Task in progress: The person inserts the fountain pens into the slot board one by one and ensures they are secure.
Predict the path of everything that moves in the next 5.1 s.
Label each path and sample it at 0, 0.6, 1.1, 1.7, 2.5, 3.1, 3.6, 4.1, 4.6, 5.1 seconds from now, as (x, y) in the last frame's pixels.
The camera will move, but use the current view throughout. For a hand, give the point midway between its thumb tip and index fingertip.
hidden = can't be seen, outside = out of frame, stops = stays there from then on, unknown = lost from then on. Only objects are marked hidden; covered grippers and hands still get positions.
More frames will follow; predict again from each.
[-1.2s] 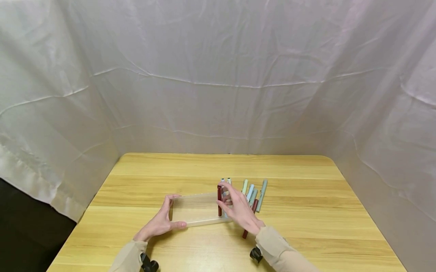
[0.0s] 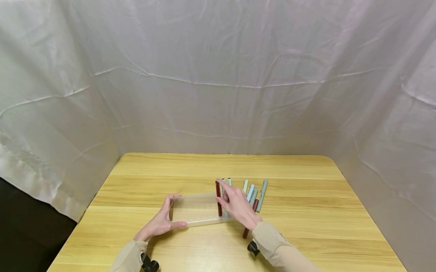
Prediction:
gray-green fountain pen: (262, 196) (262, 196) (262, 196) (262, 196) (262, 196) (261, 197) (262, 197) (264, 203) (266, 205) (267, 207)
right hand: (217, 189) (217, 188) (219, 188) (240, 190) (260, 198) (260, 199) (263, 198) (268, 199) (268, 196) (268, 193)

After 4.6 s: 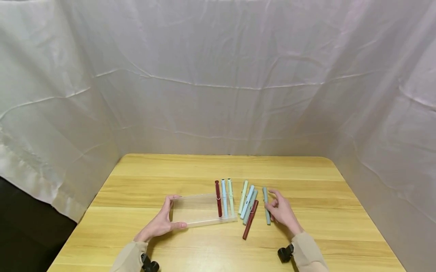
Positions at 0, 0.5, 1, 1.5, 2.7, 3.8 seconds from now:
right hand: (268, 197) (268, 194) (269, 195) (269, 194) (263, 188) unknown

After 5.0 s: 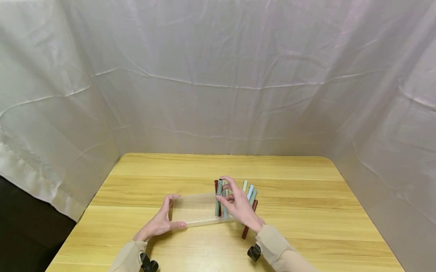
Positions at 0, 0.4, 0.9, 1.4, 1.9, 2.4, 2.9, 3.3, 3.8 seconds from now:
right hand: (219, 188) (216, 190) (214, 192) (213, 195) (211, 194) (210, 191) stops

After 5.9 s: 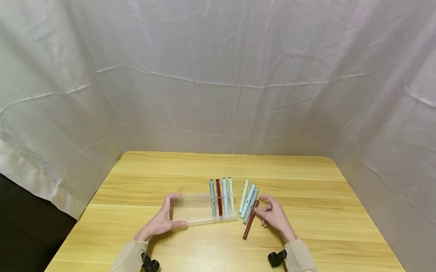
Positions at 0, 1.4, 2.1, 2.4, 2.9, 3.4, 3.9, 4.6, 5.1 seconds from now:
dark red fountain pen: (251, 220) (257, 218) (260, 220) (260, 220) (261, 215) (264, 210) (262, 205) (255, 200) (245, 199)
right hand: (257, 203) (261, 202) (261, 204) (262, 203) (260, 203) (265, 197) (266, 194) (260, 190) (249, 190)

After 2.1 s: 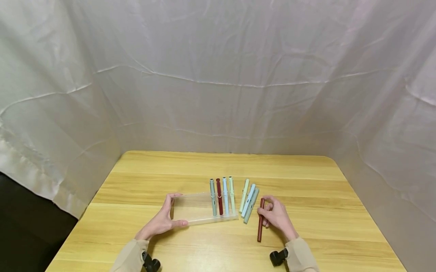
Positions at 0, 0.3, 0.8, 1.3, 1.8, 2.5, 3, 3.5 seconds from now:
dark red fountain pen: (261, 220) (261, 219) (262, 214) (264, 209) (262, 204) (256, 200) (245, 198) (234, 197)
right hand: (261, 203) (262, 203) (261, 202) (266, 197) (266, 193) (260, 190) (249, 190) (237, 188)

